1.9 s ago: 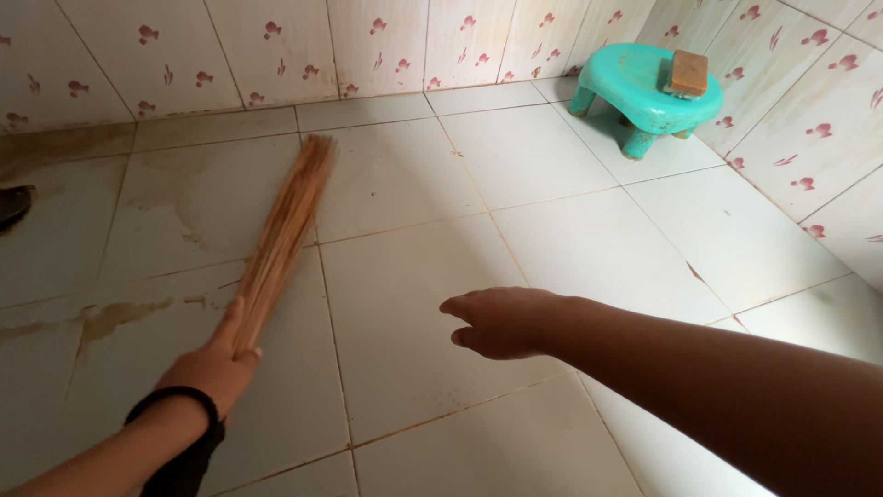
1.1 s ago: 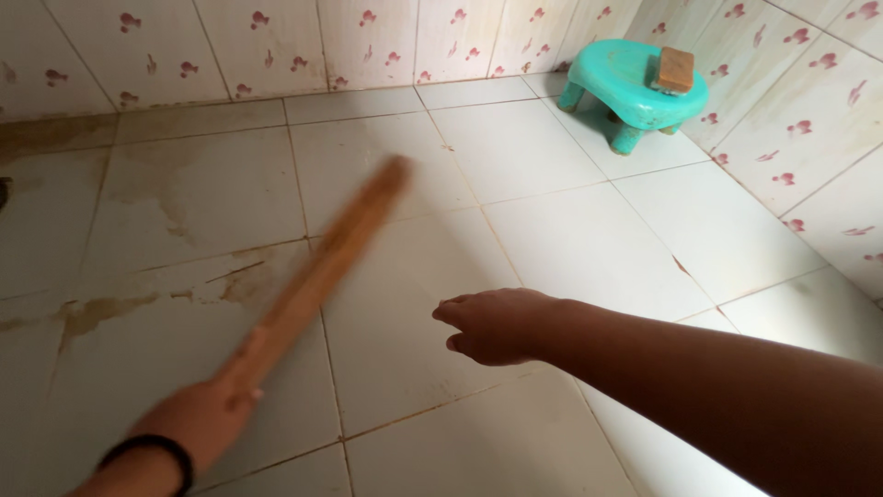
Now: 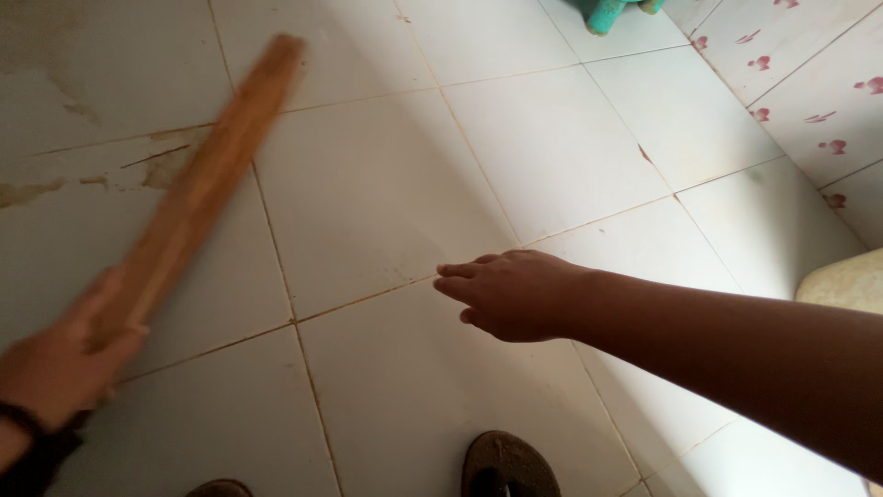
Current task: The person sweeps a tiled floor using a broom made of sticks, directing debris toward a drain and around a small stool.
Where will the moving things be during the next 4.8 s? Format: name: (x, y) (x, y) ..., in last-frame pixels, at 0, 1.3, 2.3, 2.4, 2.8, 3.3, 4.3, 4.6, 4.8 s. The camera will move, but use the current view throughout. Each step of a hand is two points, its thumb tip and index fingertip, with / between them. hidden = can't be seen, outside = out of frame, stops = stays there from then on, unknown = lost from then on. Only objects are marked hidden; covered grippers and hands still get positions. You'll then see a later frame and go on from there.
stick broom: (177, 228) (187, 224) (288, 151) (355, 192) (258, 195) (362, 197) (376, 173) (291, 157) (233, 131)
left hand: (139, 338)/(104, 278) (167, 315)/(132, 252) (257, 208)/(274, 123) (323, 248)/(329, 188) (201, 278)/(198, 212) (292, 287)/(295, 215) (302, 269)/(295, 209) (240, 254)/(220, 213) (210, 220)/(165, 182)
right hand: (466, 321)/(441, 283) (454, 322)/(430, 285) (384, 291)/(373, 244) (388, 287)/(381, 239) (407, 292)/(397, 244) (404, 293)/(396, 243) (399, 231)/(390, 201) (410, 209)/(409, 187) (420, 195)/(424, 180)

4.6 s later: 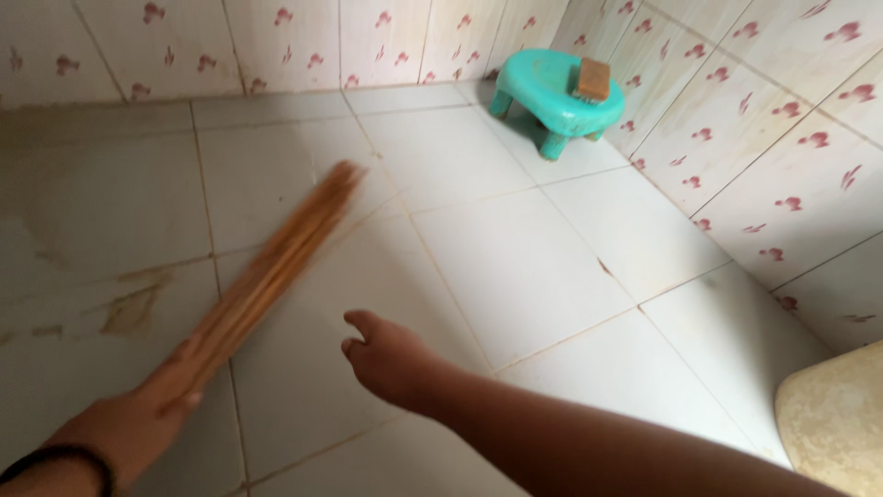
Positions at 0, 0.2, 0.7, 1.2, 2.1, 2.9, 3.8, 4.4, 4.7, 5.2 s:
stick broom: (252, 293) (201, 274) (415, 222) (267, 211) (238, 212) (161, 302) (151, 302) outside (164, 314) outside
left hand: (193, 394)/(180, 352) (169, 361)/(132, 327) (369, 293)/(357, 265) (383, 261)/(365, 234) (230, 270)/(195, 236) (96, 426)/(88, 373) (86, 430)/(86, 367) outside (93, 466)/(94, 406) outside
right hand: (346, 342)/(351, 318) (355, 329)/(366, 310) (376, 288)/(377, 278) (385, 286)/(391, 277) (305, 279)/(305, 269) (174, 341)/(183, 323) (132, 372)/(144, 354) (125, 373)/(138, 366) (142, 366)/(158, 362) (183, 377)/(191, 380)

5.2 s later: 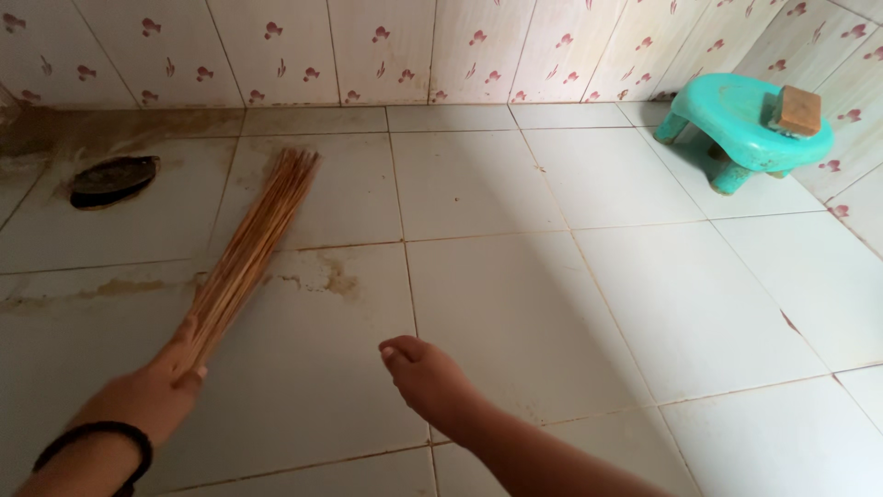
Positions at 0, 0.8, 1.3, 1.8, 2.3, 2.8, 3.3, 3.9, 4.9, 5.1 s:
stick broom: (237, 273) (298, 311) (250, 288) (242, 321) (251, 305) (241, 311) (272, 228) (375, 214) (387, 216) (320, 209)
left hand: (200, 371)/(181, 323) (264, 424)/(256, 367) (198, 404)/(185, 342) (272, 440)/(270, 374) (148, 407)/(122, 352) (154, 395)/(129, 342) (206, 334)/(207, 275) (336, 290)/(330, 251) (341, 291)/(338, 247) (292, 273)/(278, 241)
right hand: (386, 351)/(382, 354) (370, 356)/(367, 348) (363, 343)/(360, 341) (347, 356)/(346, 354) (326, 339)/(325, 339) (310, 353)/(317, 355) (304, 245)/(317, 245) (410, 253)/(413, 250) (460, 231)/(460, 233) (446, 222)/(447, 228)

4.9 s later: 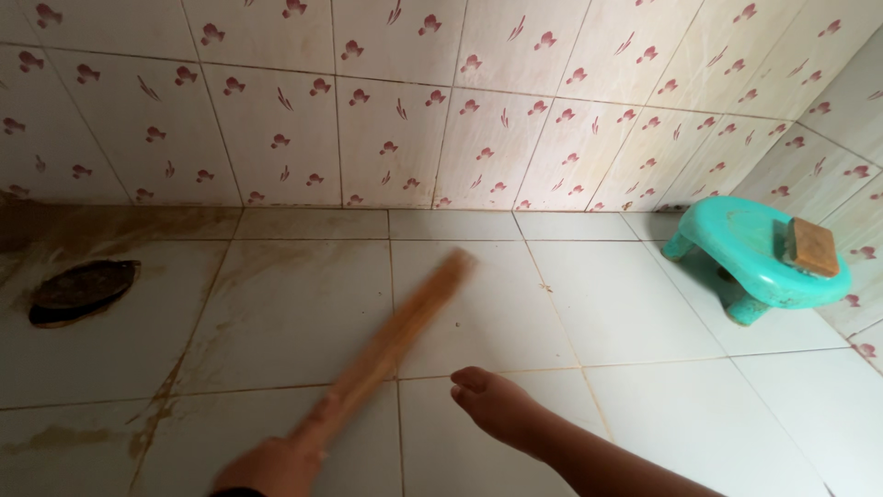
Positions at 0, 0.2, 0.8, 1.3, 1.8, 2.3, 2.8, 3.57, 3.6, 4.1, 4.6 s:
stick broom: (378, 356) (306, 343) (339, 338) (233, 330) (309, 311) (153, 337) (261, 349) (300, 347) (311, 345) (172, 336) (311, 331)
left hand: (317, 451)/(321, 392) (265, 425)/(256, 379) (300, 420)/(296, 372) (236, 403)/(216, 371) (279, 392)/(264, 355) (164, 409)/(121, 387) (223, 453)/(207, 404) (261, 437)/(247, 392) (267, 439)/(254, 392) (150, 440)/(118, 408) (275, 418)/(261, 377)
right hand: (456, 391)/(455, 383) (440, 380)/(441, 377) (396, 370)/(394, 374) (386, 355)/(383, 359) (383, 371)/(381, 379) (368, 375)/(367, 385) (346, 404)/(346, 415) (383, 328)/(361, 334) (389, 315)/(360, 327) (400, 349)/(386, 359) (392, 343)/(366, 351)

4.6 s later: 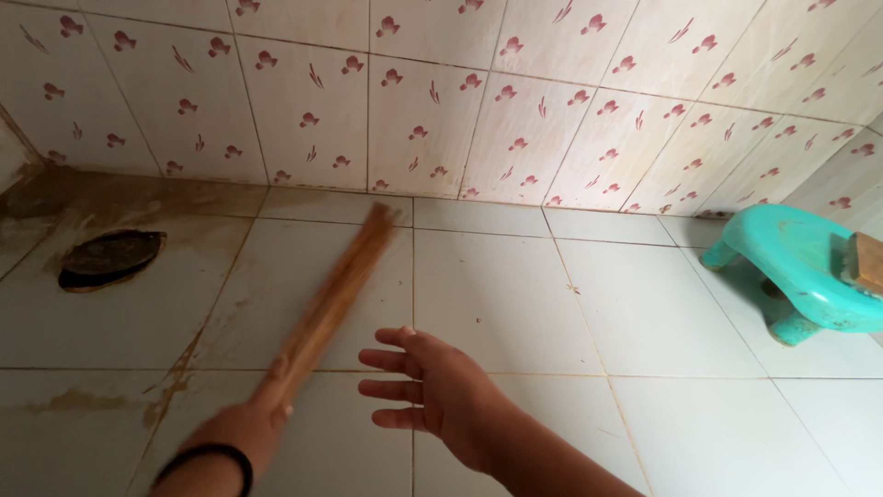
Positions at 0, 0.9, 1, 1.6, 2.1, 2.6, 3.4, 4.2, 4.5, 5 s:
stick broom: (324, 315) (217, 356) (265, 398) (108, 412) (213, 447) (78, 435) (118, 428) (260, 374) (175, 368) (398, 350)
left hand: (282, 402)/(271, 358) (132, 477)/(144, 400) outside/(166, 448) outside outside outside outside (196, 470)/(205, 410) (151, 446)/(135, 396) (337, 428)/(355, 371)
right hand: (410, 334)/(380, 340) (308, 356)/(318, 361) (282, 359)/(300, 364) (239, 430)/(265, 425) (234, 446)/(260, 434) (240, 458)/(264, 453) (252, 465)/(278, 463) (313, 443)/(327, 448) (338, 438)/(349, 443) (363, 418)/(378, 431)

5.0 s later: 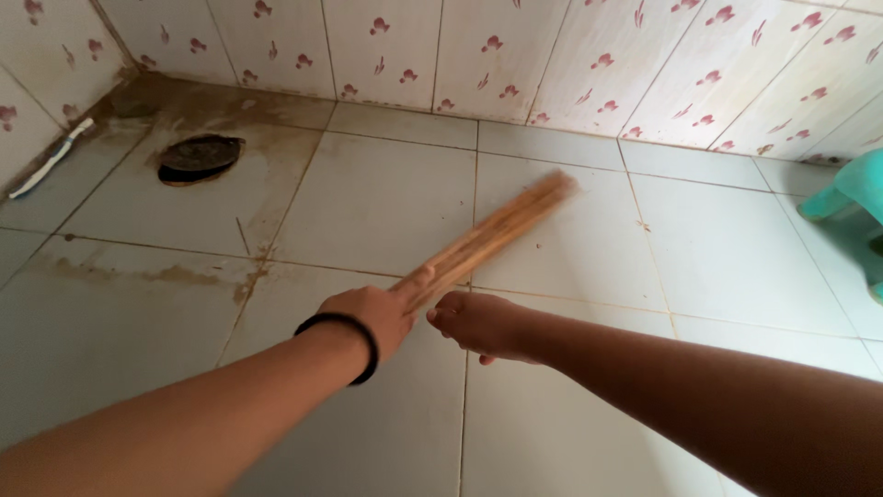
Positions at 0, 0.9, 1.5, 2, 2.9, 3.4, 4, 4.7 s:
stick broom: (466, 253) (263, 226) (293, 229) (187, 231) (206, 265) (193, 402) (224, 284) (245, 279)
left hand: (404, 317)/(422, 270) (263, 270)/(246, 224) (272, 291)/(264, 243) (178, 290)/(148, 251) (190, 270)/(211, 278) (99, 388)/(112, 400) (71, 336)/(93, 339) (31, 369)/(66, 351)
right hand: (429, 311)/(439, 328) (423, 314)/(432, 334) (399, 323)/(409, 341) (356, 324)/(376, 344) (249, 343)/(273, 278) (321, 427)/(307, 371) (341, 352)/(343, 303) (317, 349)/(319, 295)

